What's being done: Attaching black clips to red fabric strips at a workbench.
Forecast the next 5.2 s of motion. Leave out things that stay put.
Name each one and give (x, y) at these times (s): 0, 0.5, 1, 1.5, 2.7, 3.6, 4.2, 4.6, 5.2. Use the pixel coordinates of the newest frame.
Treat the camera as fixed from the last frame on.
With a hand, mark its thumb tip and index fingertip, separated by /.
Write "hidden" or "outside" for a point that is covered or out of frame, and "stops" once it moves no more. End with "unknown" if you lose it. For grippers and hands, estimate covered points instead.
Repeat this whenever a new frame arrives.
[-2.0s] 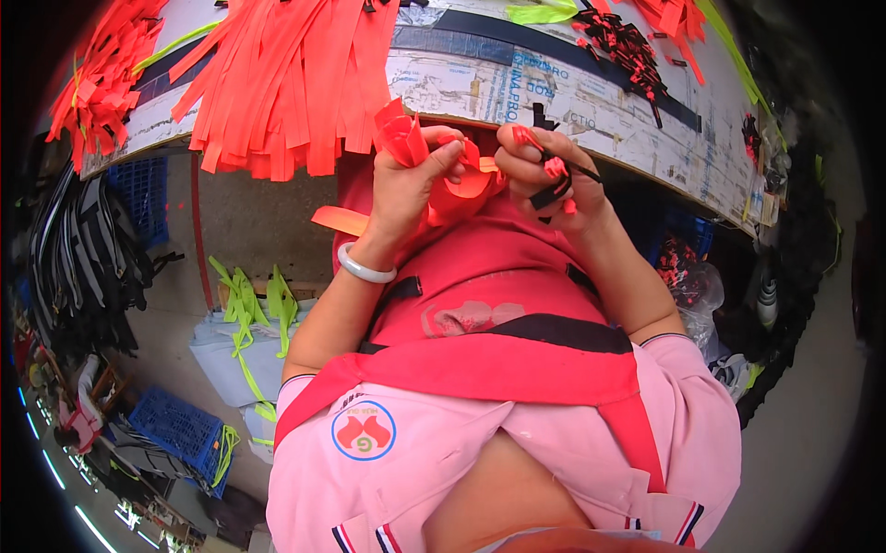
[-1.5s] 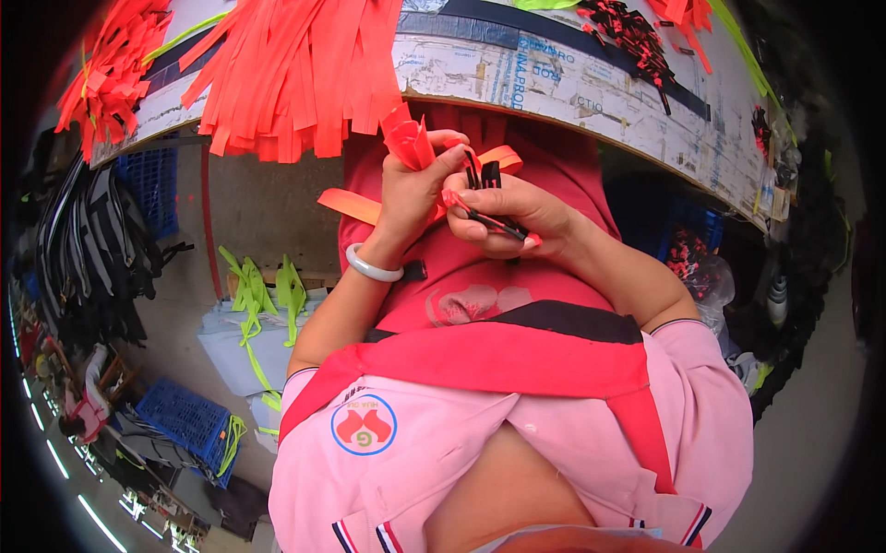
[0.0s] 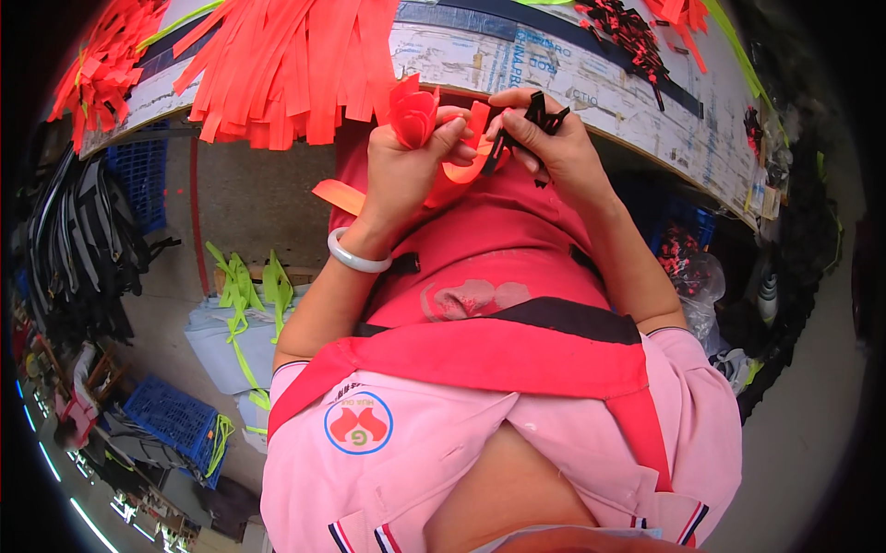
bunch of red fabric strips: (414, 116) (445, 132) (454, 141) (403, 119) (390, 104) (398, 108) (424, 127) (434, 145) (441, 156)
bunch of black clips: (543, 119) (542, 122) (526, 118) (552, 121) (517, 115) (510, 117) (513, 136) (513, 160) (513, 166)
black clip with red tip: (494, 153) (516, 168) (513, 171) (473, 162) (451, 159) (447, 171) (452, 170) (457, 184) (454, 192)
red fabric strip: (476, 124) (486, 140) (482, 166) (479, 132) (472, 153) (471, 162) (473, 165) hidden hidden
left hand: (457, 123)/(463, 112) (481, 136)/(486, 122) (479, 149)/(483, 138) (454, 133)/(461, 118) (441, 120)/(452, 116) (446, 135)/(455, 127) (455, 145)/(460, 133) (457, 154)/(466, 143) (463, 161)/(473, 152)
right hand: (507, 116)/(496, 111) (503, 122)/(491, 124) (488, 124)/(493, 134) (506, 125)/(513, 131) (474, 130)/(475, 132) (472, 142)/(482, 146) (472, 144)/(471, 127) (477, 160)/(477, 140) (470, 162)/(474, 143)

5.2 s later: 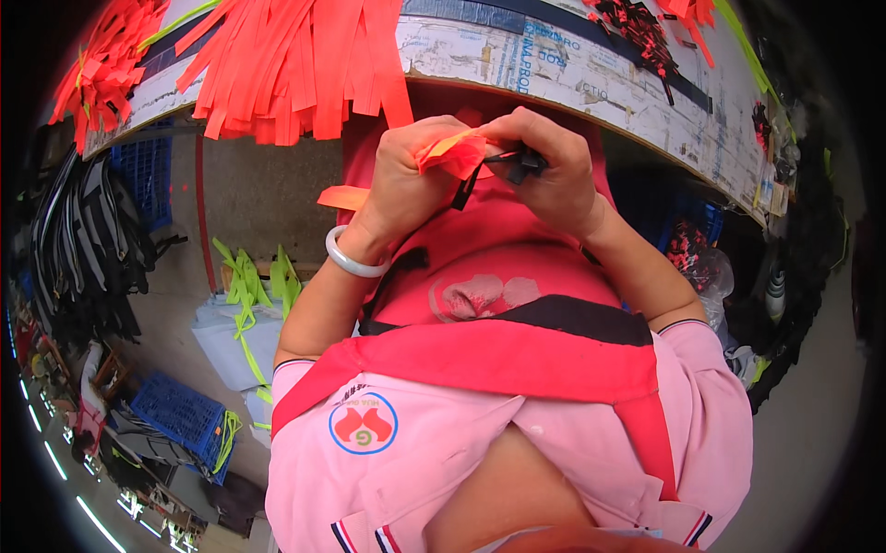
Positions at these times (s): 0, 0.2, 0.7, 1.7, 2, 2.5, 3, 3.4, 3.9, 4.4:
bunch of red fabric strips: (451, 151) (449, 145) (452, 144) (455, 137) (407, 127) (325, 136) (297, 163) (369, 114) (386, 119) (361, 114)
bunch of black clips: (525, 162) (529, 164) (528, 166) (536, 147) (531, 150) (503, 90) (377, 3) (443, 91) (471, 87) (489, 102)
black clip with red tip: (465, 188) (473, 181) (474, 181) (474, 179) (461, 167) (455, 127) outside hidden hidden hidden
red fabric strip: hidden hidden hidden (496, 170) (478, 171) (464, 50) (389, 49) stops
left hand: (474, 156)/(484, 147) (472, 151)/(481, 145) (477, 147)/(482, 143) (476, 146)/(485, 133) (466, 138)/(465, 132) (369, 114)/(370, 105) (331, 142)/(338, 139) (415, 121)/(416, 108) (422, 135)/(433, 125) (400, 109)/(407, 101)
right hand: (481, 158)/(485, 138) (485, 158)/(489, 137) (488, 154)/(488, 137) (487, 147)/(489, 131) (483, 153)/(485, 142) (458, 96)/(470, 97) (346, 22)/(346, 27) (396, 116)/(395, 96) (436, 103)/(411, 87) (453, 109)/(463, 106)

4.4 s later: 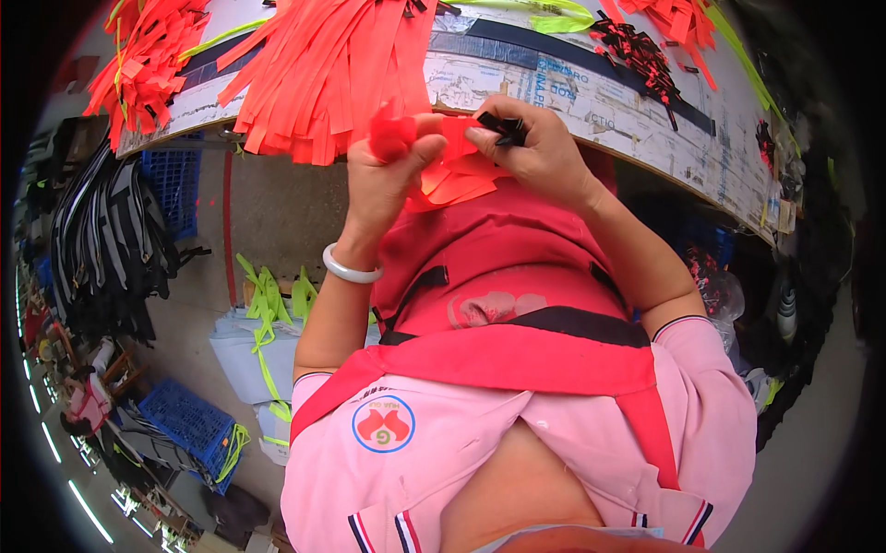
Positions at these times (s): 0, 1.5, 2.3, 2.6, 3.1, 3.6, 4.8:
bunch of red fabric strips: (393, 138) (456, 163) (454, 149) (439, 144) (445, 148) (452, 153) (415, 137)
bunch of black clips: (505, 130) (494, 147) (512, 132) (528, 120) (521, 141) (521, 134) (514, 145)
black clip with red tip: hidden hidden hidden (490, 135) (482, 143) (483, 147) (472, 180)
red fabric strip: hidden (473, 197) (476, 186) (473, 182) (472, 184) (473, 188) (484, 171)
left hand: (428, 135)/(434, 129) (480, 164)/(481, 161) (479, 154)/(481, 144) (472, 149)/(475, 138) (472, 150)/(478, 142) (479, 149)/(486, 150) (455, 151)/(466, 149)
right hand: (474, 136)/(483, 134) (476, 150)/(483, 174) (485, 141)/(482, 142) (502, 124)/(502, 133) (493, 138)/(485, 136) (492, 136)/(489, 146) (484, 157)/(489, 164)

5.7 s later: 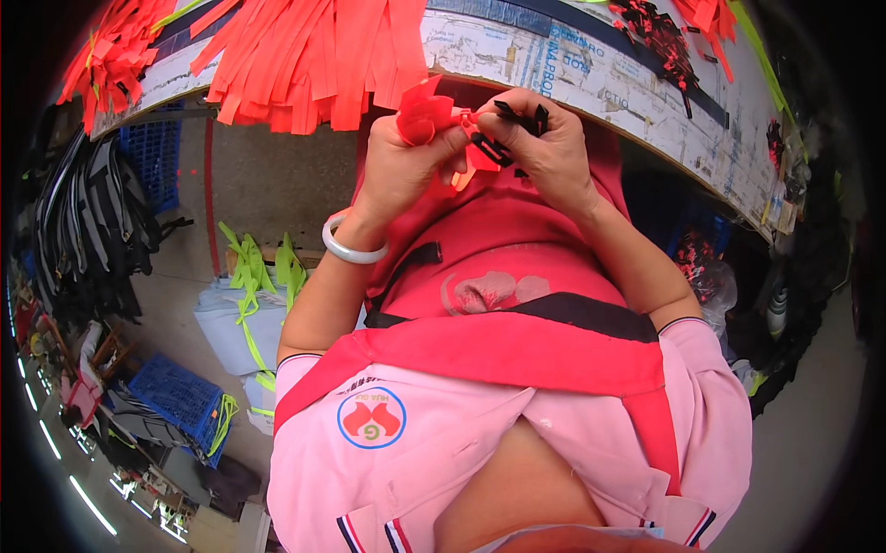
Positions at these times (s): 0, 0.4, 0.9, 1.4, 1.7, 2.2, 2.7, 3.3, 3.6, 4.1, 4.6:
bunch of red fabric strips: (422, 116) (436, 135) (443, 142) (444, 140) (440, 138) (445, 145) (444, 148) (450, 142) (443, 127) (418, 124) (348, 98)
bunch of black clips: (526, 120) (519, 139) (517, 139) (530, 151) (533, 155) (526, 160) (516, 161) (528, 153) (529, 147) (528, 147) (489, 160)
black clip with red tip: (489, 148) (478, 161) (473, 166) (473, 172) (475, 168) (471, 175) (469, 176) (478, 170) (473, 163) (466, 161) (451, 168)
red fabric strip: (476, 158) hidden hidden hidden hidden hidden hidden hidden hidden (463, 176) (432, 122)
left hand: (467, 131)/(472, 123) (473, 142)/(477, 130) (470, 147)/(476, 145) (474, 148)/(479, 147) (474, 148)/(486, 136) (473, 156)/(481, 154) (466, 155)/(480, 148) (472, 148)/(484, 143) (473, 141)/(481, 138) (467, 144)/(468, 138) (406, 94)/(411, 83)
right hand: (486, 121)/(483, 112) (481, 148)/(478, 126) (477, 152)/(474, 135) (474, 154)/(478, 136) (478, 158)/(482, 135) (478, 160)/(480, 141) (478, 158)/(476, 139) (482, 153)/(483, 136) (479, 144)/(481, 130) (481, 149)/(483, 140) (457, 169)/(463, 162)

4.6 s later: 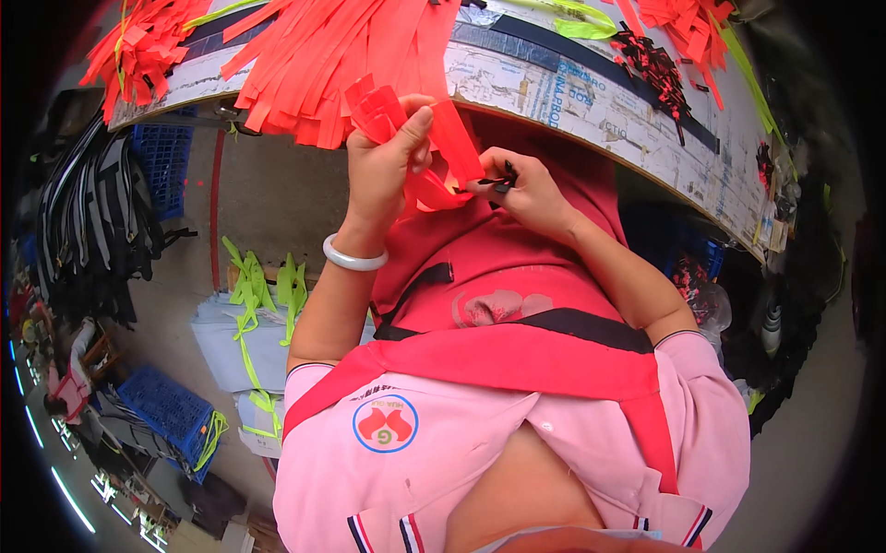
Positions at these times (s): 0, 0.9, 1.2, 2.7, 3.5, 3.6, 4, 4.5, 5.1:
bunch of red fabric strips: (379, 113) (361, 139) (410, 125) (412, 138) (439, 149) (446, 153) (454, 155) (429, 139) (424, 131)
bunch of black clips: (501, 181) (436, 54) (445, 125) (525, 155) (535, 141) (537, 141) (524, 138) (535, 137) (520, 147)
black clip with red tip: (465, 188) outside hidden hidden hidden hidden hidden hidden hidden
black clip with red tip: hidden hidden hidden (478, 148) (502, 176) (509, 179) (508, 187) (487, 172) (480, 184)
red fabric strip: (454, 142) (433, 87) (433, 87) (433, 87) (433, 87) (433, 87) (433, 87) hidden hidden
left hand: (433, 115)/(437, 105) (400, 133)/(406, 122) (454, 142)/(451, 129) (456, 145)/(461, 147) (476, 155)/(485, 144) (479, 157)/(487, 146) (483, 162)/(489, 157) (469, 150)/(477, 138) (464, 151)/(473, 148)
right hand: (472, 189)/(477, 182) (399, 56)/(396, 55) (430, 127)/(428, 119) (504, 126)/(486, 149) (504, 144)/(497, 150) (503, 145)/(498, 151) (493, 148)/(495, 154) (501, 143)/(496, 145) (494, 161)/(499, 166)

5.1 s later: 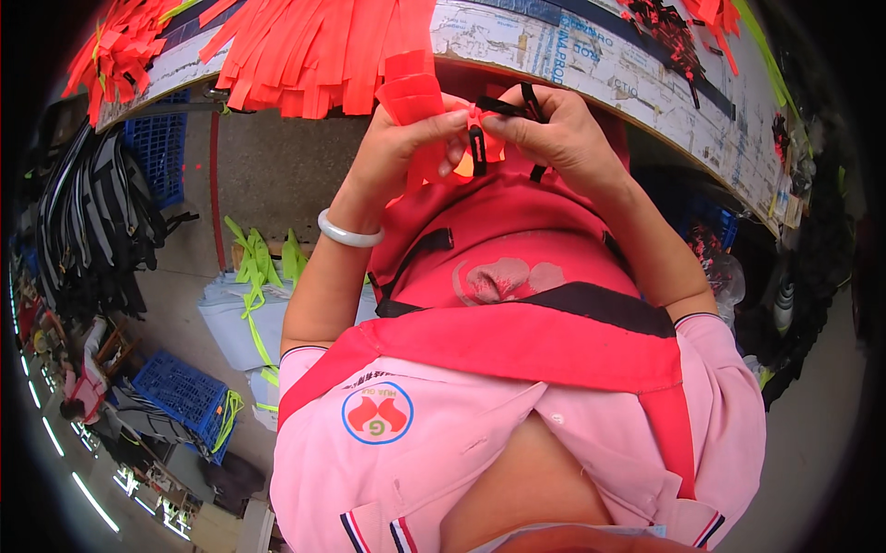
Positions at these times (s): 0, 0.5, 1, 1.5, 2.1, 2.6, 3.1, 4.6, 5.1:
bunch of red fabric strips: (413, 94) (413, 98) (413, 100) (411, 99) (435, 114) (437, 116) (437, 126) (448, 133) (441, 121)
bunch of black clips: (521, 106) (515, 110) (509, 114) (512, 107) (509, 110) (518, 112) (516, 130) (513, 130) (504, 121)
black clip with red tip: (478, 148) (481, 159) (474, 160) (477, 155) (497, 149) (492, 155) (481, 155) (476, 159) (468, 164)
red fabric strip: (490, 144) (472, 149) (485, 156) (485, 151) (475, 152) (471, 159) hidden hidden hidden
left hand: (458, 113)/(468, 110) (457, 119)/(463, 120) (457, 123)/(462, 126) (457, 120)/(464, 121) (473, 127)/(476, 120) (477, 128)/(480, 121) (472, 136)/(481, 127) (479, 138)/(484, 137) (469, 136)/(475, 130)
right hand: (491, 122)/(497, 127) (489, 130)/(491, 132) (487, 133)/(488, 133) (482, 128)/(485, 128) (472, 124)/(474, 111) (478, 124)/(476, 118) (474, 141)/(476, 128) (475, 143)/(481, 131) (469, 135)/(477, 129)

